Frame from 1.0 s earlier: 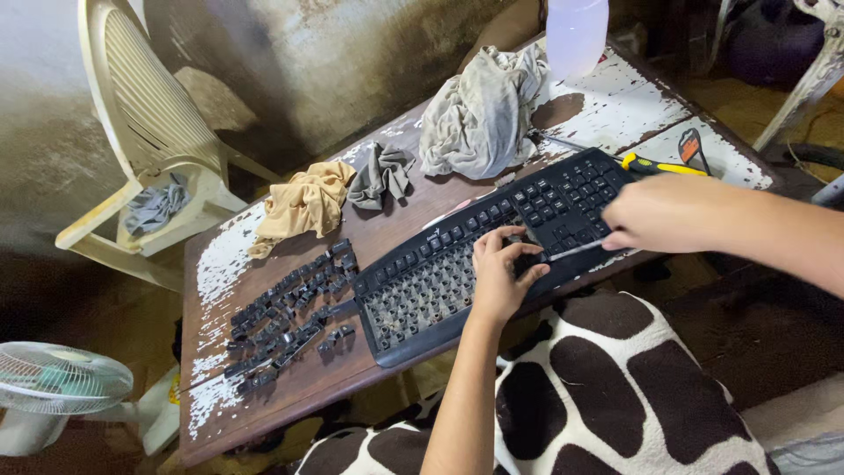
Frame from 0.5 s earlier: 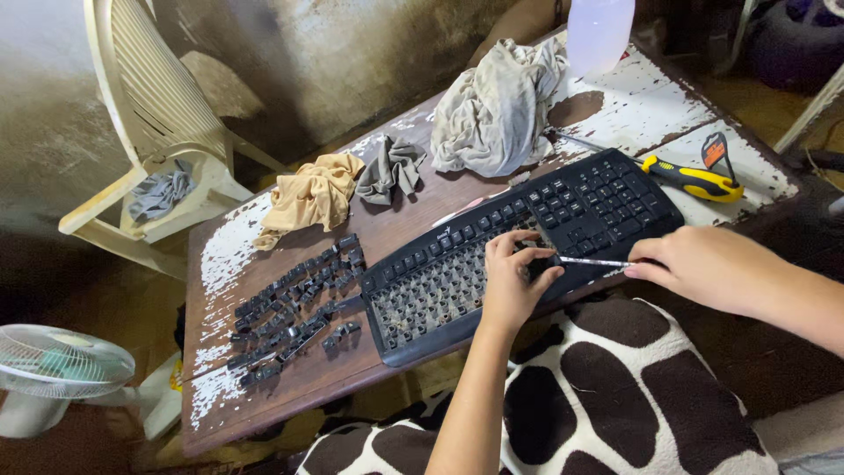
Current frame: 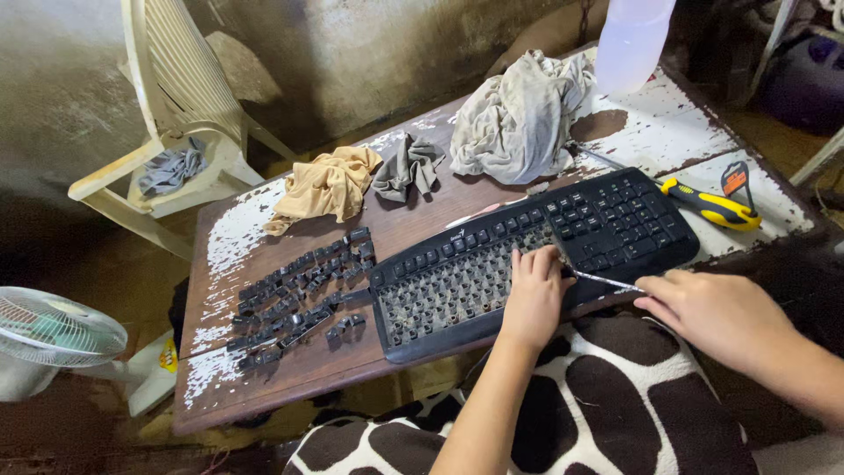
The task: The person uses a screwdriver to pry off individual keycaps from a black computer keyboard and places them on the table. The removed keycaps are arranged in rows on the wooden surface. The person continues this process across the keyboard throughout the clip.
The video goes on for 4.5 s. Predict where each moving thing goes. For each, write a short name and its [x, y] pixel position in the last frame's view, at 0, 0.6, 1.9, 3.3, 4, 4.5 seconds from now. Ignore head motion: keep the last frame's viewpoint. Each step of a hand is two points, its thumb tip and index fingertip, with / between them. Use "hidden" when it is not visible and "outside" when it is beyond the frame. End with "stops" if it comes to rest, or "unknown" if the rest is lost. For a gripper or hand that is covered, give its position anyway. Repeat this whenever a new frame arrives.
screwdriver with red and black handle: [636, 288] [655, 292] [383, 246] [506, 153] [446, 153] [446, 153]
pink and white toothbrush: [480, 212] [480, 212] [480, 212] [480, 212] [457, 201] [454, 203]
left hand: [571, 280]/[558, 261] [571, 284]/[565, 269] [329, 295]/[316, 284] [439, 346]/[415, 261] [439, 338]/[407, 250] [432, 323]/[391, 248]
right hand: [642, 310]/[644, 286] [659, 313]/[662, 289] [388, 257]/[388, 246] [508, 166]/[505, 143] [474, 193]/[463, 188] [473, 195]/[459, 189]

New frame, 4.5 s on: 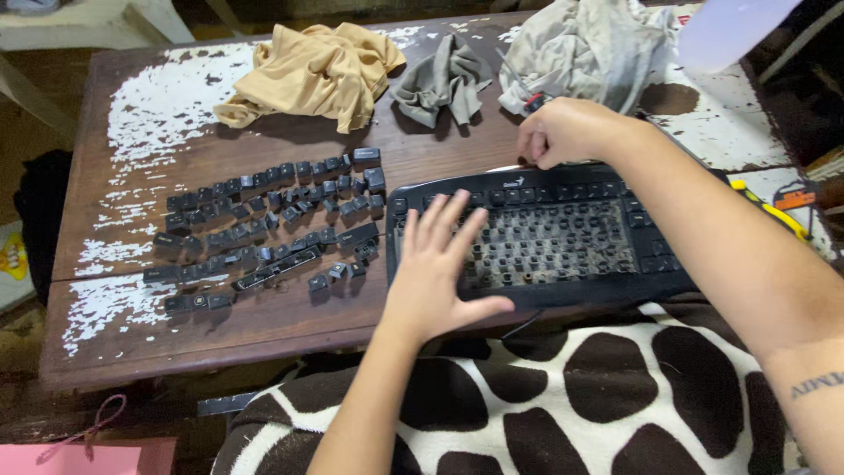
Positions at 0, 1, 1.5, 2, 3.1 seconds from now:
black computer keyboard: [567, 237] [567, 237] [546, 236] stops
pink and white toothbrush: [520, 168] [703, 215] [678, 247] [672, 182] hidden
left hand: [508, 308]/[478, 208] [466, 341]/[455, 235] [455, 326]/[438, 228] [474, 300]/[432, 219] [435, 231]/[377, 189]
right hand: [545, 165]/[527, 153] [674, 263]/[698, 226] [670, 299]/[681, 232] [675, 216]/[679, 191] [566, 120]/[572, 100]

